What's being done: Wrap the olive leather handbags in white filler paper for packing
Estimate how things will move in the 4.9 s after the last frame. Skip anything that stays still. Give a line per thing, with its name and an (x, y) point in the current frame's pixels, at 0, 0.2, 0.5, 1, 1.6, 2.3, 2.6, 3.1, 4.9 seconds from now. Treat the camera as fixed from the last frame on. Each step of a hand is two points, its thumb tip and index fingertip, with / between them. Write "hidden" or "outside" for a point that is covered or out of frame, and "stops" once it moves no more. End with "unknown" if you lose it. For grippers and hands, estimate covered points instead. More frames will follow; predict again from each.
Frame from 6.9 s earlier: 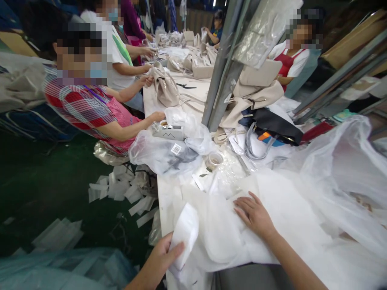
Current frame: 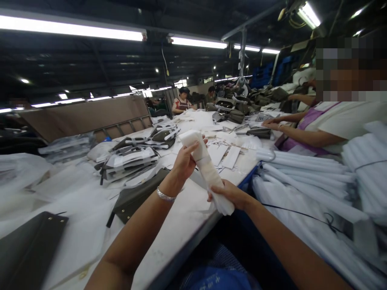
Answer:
bundle of long white paper strips: (207, 171) (212, 176) (212, 171) (227, 150) (233, 140) (236, 143) (237, 144) (239, 144) (230, 142)
left hand: (200, 140)/(202, 136) (193, 137)/(197, 137) (189, 137)/(190, 136) (199, 132)/(199, 132) (214, 134)/(212, 135) (214, 134)/(214, 136) (217, 133)/(217, 135) (218, 133)/(218, 135) (213, 137)/(211, 143)
right hand: (210, 187)/(208, 191) (218, 192)/(217, 194) (227, 192)/(225, 194) (246, 157)/(243, 157) (259, 143)/(261, 144) (259, 146)/(263, 147) (259, 147)/(263, 150) (259, 147)/(264, 151) (260, 147)/(263, 148)

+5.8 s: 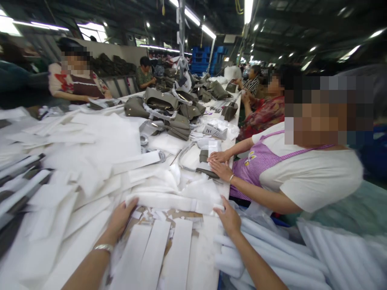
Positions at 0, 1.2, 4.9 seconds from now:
bundle of long white paper strips: (174, 203) hidden outside

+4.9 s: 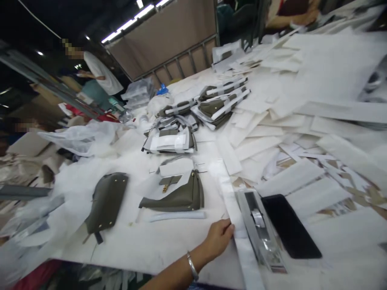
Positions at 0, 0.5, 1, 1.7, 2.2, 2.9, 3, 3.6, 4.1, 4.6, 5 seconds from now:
bundle of long white paper strips: (237, 224) (244, 241) stops
single translucent white paper strip: hidden hidden hidden outside hidden (159, 288) (145, 268) (202, 225) (219, 275) stops
olive leather handbag with paper-covered flap: (174, 189) (174, 189) (174, 189) (174, 189) (174, 189) (174, 189) (174, 189) (174, 189) (167, 201) (151, 213) (151, 213)
left hand: (235, 224)/(239, 231) (211, 233)/(215, 223) (257, 282)/outside outside outside (130, 242)/(142, 229) (114, 228)/(123, 218) (182, 219)/(195, 200) (159, 210)/(161, 187) (161, 225)/(163, 219) (143, 219)/(138, 213)

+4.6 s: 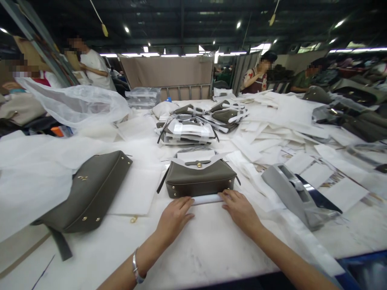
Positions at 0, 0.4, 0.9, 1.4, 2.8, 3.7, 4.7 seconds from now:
olive leather handbag with paper-covered flap: (200, 177) (200, 177) (198, 174) (194, 169) (195, 210) (190, 214) (191, 219)
white foam tube: (206, 200) (226, 179) (275, 217) stops
left hand: (193, 210)/(196, 202) (192, 183)/(194, 168) (194, 189)/(204, 166) (191, 185)/(202, 175) (184, 238)/(202, 224) (189, 240)/(204, 227) (185, 239)/(204, 228)
right hand: (226, 202)/(218, 195) (260, 189)/(256, 181) (209, 184)/(200, 163) (218, 182)/(204, 174) (225, 227)/(207, 222) (208, 208)/(200, 198) (201, 223)/(191, 209)

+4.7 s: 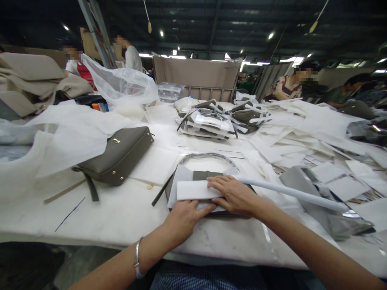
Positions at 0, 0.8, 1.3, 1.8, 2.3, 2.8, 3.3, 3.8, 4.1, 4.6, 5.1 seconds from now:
olive leather handbag with paper-covered flap: (207, 190) (207, 189) (208, 192) (212, 194) (212, 194) (213, 194) (216, 195) (210, 192) (211, 190) (212, 189) (211, 197)
white foam tube: (291, 192) (291, 192) (291, 192) (304, 181) (294, 251) (249, 249) (226, 221) (208, 219) stops
rectangular white foam pad: (203, 190) (208, 190) (208, 191) (213, 188) (211, 187) (216, 188) (217, 187) (213, 188) (213, 188) stops
left hand: (195, 213)/(215, 205) (196, 215)/(209, 206) (209, 209)/(219, 194) (208, 209)/(219, 196) (206, 209)/(217, 195) (208, 208)/(219, 193) (214, 219)/(221, 190) (205, 205)/(219, 195) (218, 207)/(222, 196) (218, 207)/(229, 196) (219, 214)/(228, 196)
right hand: (213, 200)/(205, 186) (217, 202)/(208, 189) (227, 197)/(218, 188) (298, 183)/(293, 174) (288, 230)/(275, 211) (261, 245)/(246, 228) (225, 213)/(218, 207) (233, 210)/(226, 194) (234, 208)/(225, 196) (256, 206)/(251, 202) (251, 196)/(245, 197)

